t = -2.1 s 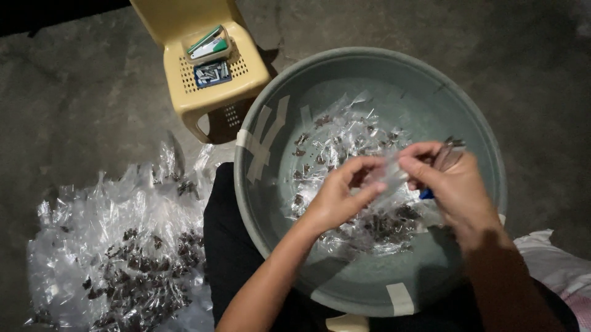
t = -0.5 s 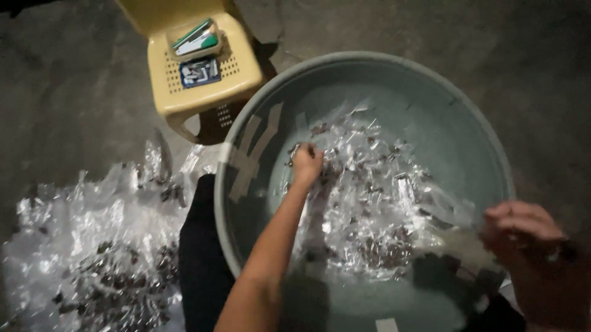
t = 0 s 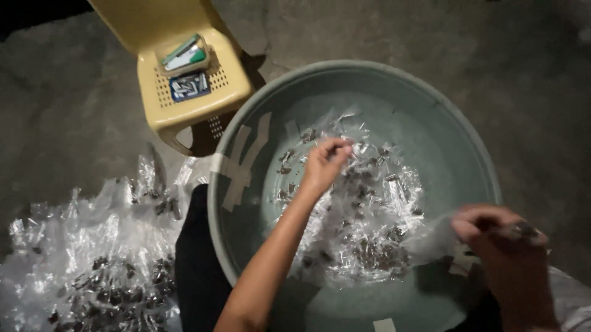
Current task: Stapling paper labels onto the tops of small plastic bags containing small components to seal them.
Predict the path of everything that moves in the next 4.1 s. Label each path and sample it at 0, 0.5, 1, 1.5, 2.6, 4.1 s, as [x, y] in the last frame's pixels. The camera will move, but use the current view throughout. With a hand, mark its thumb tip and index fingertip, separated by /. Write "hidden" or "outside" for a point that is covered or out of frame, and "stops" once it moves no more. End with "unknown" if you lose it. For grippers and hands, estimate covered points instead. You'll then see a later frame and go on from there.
metal stapler with blue end: [515, 234] [444, 218] [448, 223] [421, 224] [419, 188] [520, 219]
bunch of small clear bags with dark pieces: [427, 242] [381, 233] [373, 257] [368, 265] [320, 255] hidden
left hand: [348, 152]/[351, 144] [365, 224]/[383, 195] [346, 253]/[377, 220] [378, 272]/[388, 226] [282, 293]/[287, 291] [325, 254]/[342, 240]
right hand: [462, 230]/[464, 221] [406, 221]/[395, 185] [406, 225]/[394, 187] [366, 239]/[374, 225] [427, 152]/[406, 188] [482, 208]/[490, 193]

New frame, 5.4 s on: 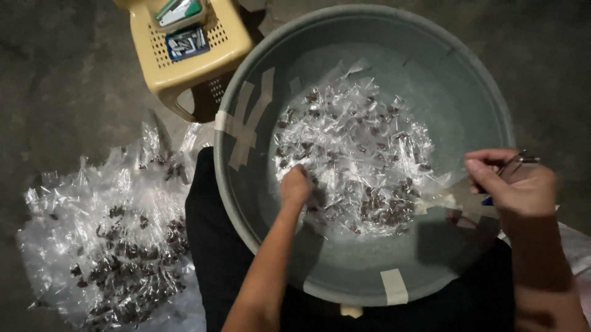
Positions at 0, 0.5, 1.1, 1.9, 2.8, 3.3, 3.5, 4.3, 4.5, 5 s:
metal stapler with blue end: [508, 172] [495, 173] [458, 172] [471, 169] [550, 187] [519, 179] [507, 173] [447, 189] [431, 179] [412, 210]
bunch of small clear bags with dark pieces: [439, 187] [431, 190] [389, 186] [392, 192] [436, 197] [426, 186] [421, 192] [379, 200] [371, 205] [351, 216]
left hand: [304, 177]/[304, 175] [325, 185]/[321, 185] [386, 169]/[397, 146] [370, 174]/[388, 175] [333, 206]/[333, 199] [320, 163]/[314, 165] [340, 150]/[336, 142] [373, 179]/[373, 168] [364, 176]/[370, 162] [339, 144]/[317, 124]
right hand: [472, 167]/[471, 160] [462, 171]/[462, 166] [428, 172]/[417, 140] [429, 167]/[430, 153] [502, 179]/[500, 188] [472, 176]/[480, 172] [461, 179]/[460, 168] [398, 205]/[398, 194] [387, 195]/[388, 186] [370, 210]/[374, 200]

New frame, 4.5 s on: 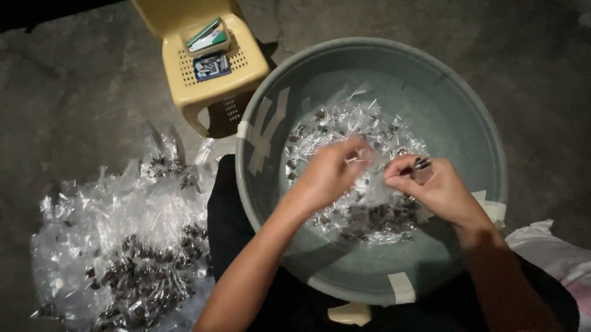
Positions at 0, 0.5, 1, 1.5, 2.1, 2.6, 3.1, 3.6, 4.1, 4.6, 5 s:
metal stapler with blue end: [420, 172] [405, 199] [444, 192] [430, 183] [395, 178] [386, 151] hidden hidden hidden [501, 168] [445, 177]
bunch of small clear bags with dark pieces: [371, 194] [353, 206] [372, 208] [376, 218] [357, 206] [349, 225] [109, 243] hidden hidden hidden hidden
bunch of small clear bags with dark pieces: hidden hidden hidden hidden hidden hidden hidden hidden hidden [434, 180] [396, 187]
left hand: [365, 168]/[370, 156] [344, 140]/[325, 127] [354, 163]/[370, 157] [384, 226]/[384, 185] [353, 190]/[358, 208] [350, 229]/[351, 239] [106, 233]/[99, 247] [125, 255]/[90, 264] [300, 190]/[297, 183] [302, 179]/[301, 175] [360, 159]/[356, 146]
right hand: [384, 186]/[385, 179] [370, 200]/[373, 192] [399, 201]/[398, 187] [388, 196]/[392, 188] [377, 155]/[370, 145] [388, 111]/[383, 141] [428, 165]/[427, 172] [321, 198]/[324, 201] [400, 183]/[401, 168] [469, 164]/[471, 159] [418, 184]/[414, 170]

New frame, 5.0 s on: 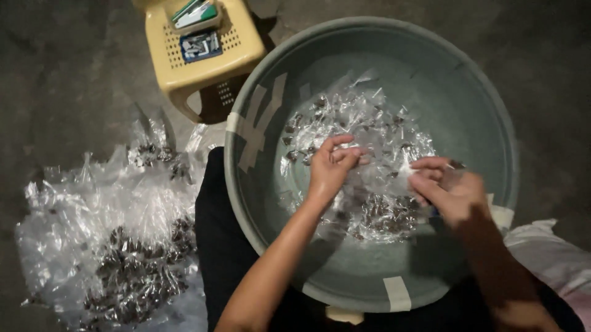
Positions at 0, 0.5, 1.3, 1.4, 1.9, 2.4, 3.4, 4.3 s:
metal stapler with blue end: [447, 180] [446, 178] [478, 178] [471, 177] [436, 181] [500, 185] [501, 169] [490, 177]
bunch of small clear bags with dark pieces: [392, 187] [391, 198] [405, 184] [401, 185] [385, 190] [425, 197] [425, 187] [412, 199]
left hand: [356, 154]/[352, 140] [397, 202]/[397, 177] [286, 162]/[283, 161] [300, 159]/[292, 151] [383, 174]/[374, 143] [376, 205]/[389, 210] [413, 136]/[408, 122] [408, 183]/[422, 174]
right hand: [417, 185]/[413, 170] [417, 177]/[414, 167] [445, 175]/[443, 170] [438, 178]/[437, 171] [404, 182]/[403, 158] [463, 174]/[452, 180] [467, 167]/[460, 163] [451, 181]/[440, 146]

